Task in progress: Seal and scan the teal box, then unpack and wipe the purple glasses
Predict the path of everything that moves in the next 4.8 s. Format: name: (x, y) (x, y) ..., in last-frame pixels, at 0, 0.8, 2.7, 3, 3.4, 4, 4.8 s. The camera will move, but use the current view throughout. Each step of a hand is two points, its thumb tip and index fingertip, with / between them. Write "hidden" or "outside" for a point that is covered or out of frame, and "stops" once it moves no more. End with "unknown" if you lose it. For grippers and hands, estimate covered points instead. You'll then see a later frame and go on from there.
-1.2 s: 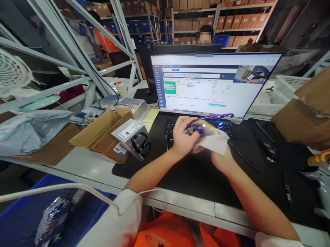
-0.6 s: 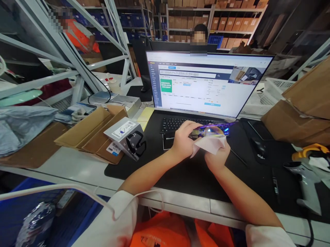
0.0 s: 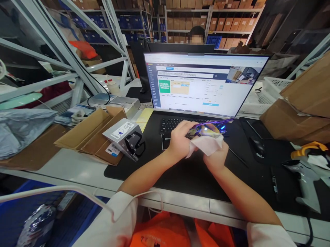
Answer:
purple glasses: (206, 130) (207, 129) (198, 134) (207, 146) (204, 147) (203, 146) (207, 145)
white cleaning cloth: (206, 144) (204, 144) (247, 130) (212, 140) (209, 138) (207, 133) (209, 130)
left hand: (199, 133)/(201, 125) (199, 133)/(202, 126) (199, 130)/(208, 132) (209, 145)/(211, 151) (206, 145)/(208, 149) (207, 141)/(209, 146) (209, 140)/(213, 149)
right hand: (197, 140)/(205, 125) (198, 138)/(206, 123) (255, 125)/(234, 119) (202, 142)/(199, 143) (203, 141)/(200, 137) (200, 137)/(200, 137) (204, 134)/(205, 132)

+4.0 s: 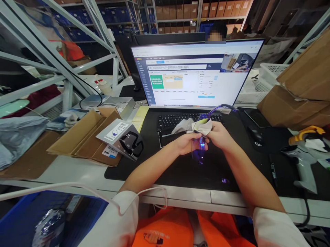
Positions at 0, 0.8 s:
right hand: (196, 132)/(196, 132) (200, 128)/(202, 126)

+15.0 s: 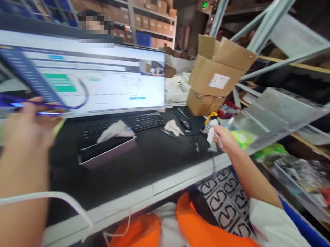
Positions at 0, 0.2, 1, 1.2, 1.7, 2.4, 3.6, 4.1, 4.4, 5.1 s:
purple glasses: (34, 107) (38, 108) (98, 127) (101, 126) (102, 137) (32, 113) (75, 138) (72, 119) (104, 124) (95, 118)
white protective film strip: (211, 135) (178, 123) (118, 113) (116, 114) (109, 127) (138, 113) (137, 129) (123, 108) (122, 116) (97, 114)
left hand: (30, 100)/(46, 99) (38, 99)/(51, 102) (90, 120)/(110, 122) (96, 121)/(113, 122) (96, 135)/(110, 133) (31, 111)/(36, 103) (82, 132)/(76, 119) (70, 115)/(83, 115) (98, 122)/(99, 119) (89, 119)/(91, 116)
right hand: (212, 125)/(215, 133) (172, 114)/(173, 113) (118, 106)/(125, 109) (116, 110)/(122, 112) (107, 130)/(111, 131) (135, 110)/(143, 113) (125, 126)/(138, 129) (114, 120)/(115, 115) (115, 124)/(118, 128) (115, 125)/(113, 121)

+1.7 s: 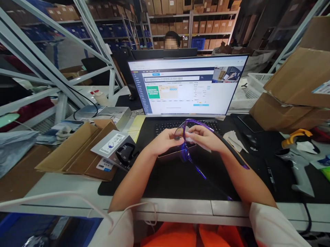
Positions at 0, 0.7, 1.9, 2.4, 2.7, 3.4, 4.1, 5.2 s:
purple glasses: (185, 141) (152, 117) (176, 141) (167, 122) (185, 129) (178, 123) (153, 114) (178, 136)
white protective film strip: (188, 132) (219, 123) (216, 141) (202, 116) (199, 123) (180, 119) (153, 112) (180, 132)
translucent plastic bag: (185, 135) (185, 135) (185, 135) (185, 135) (185, 135) (185, 135) (182, 130) (196, 127)
left hand: (187, 141)/(190, 139) (154, 116)/(152, 109) (180, 138)/(177, 125) (170, 120)/(171, 118) (186, 128)/(181, 123) (179, 124)/(175, 120) (153, 113)/(159, 114) (177, 136)/(181, 131)
right hand: (189, 135)/(187, 135) (221, 121)/(222, 124) (207, 136)/(214, 139) (194, 127)/(192, 121) (193, 131)/(191, 133) (192, 131)/(187, 126) (180, 116)/(182, 119) (194, 122)/(197, 125)

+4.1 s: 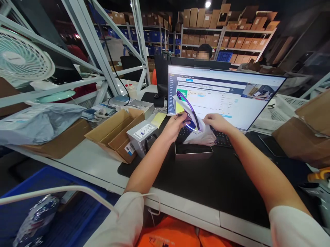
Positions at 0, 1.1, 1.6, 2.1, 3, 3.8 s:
purple glasses: (186, 114) (205, 138) (208, 130) (200, 119) (211, 130) (215, 152)
white protective film strip: (187, 112) (207, 134) (210, 128) (202, 118) hidden hidden
translucent plastic bag: (201, 135) (221, 134) (216, 139) (230, 147) (216, 141) (219, 142)
left hand: (189, 113)/(190, 115) (206, 137)/(206, 134) (211, 130)/(211, 129) (202, 121)/(199, 118) (212, 133)/(209, 126) (215, 150)/(216, 138)
right hand: (204, 121)/(205, 124) (223, 129)/(223, 133) (216, 131)/(218, 139) (241, 150)/(246, 154) (223, 132)/(222, 146) (225, 137)/(223, 141)

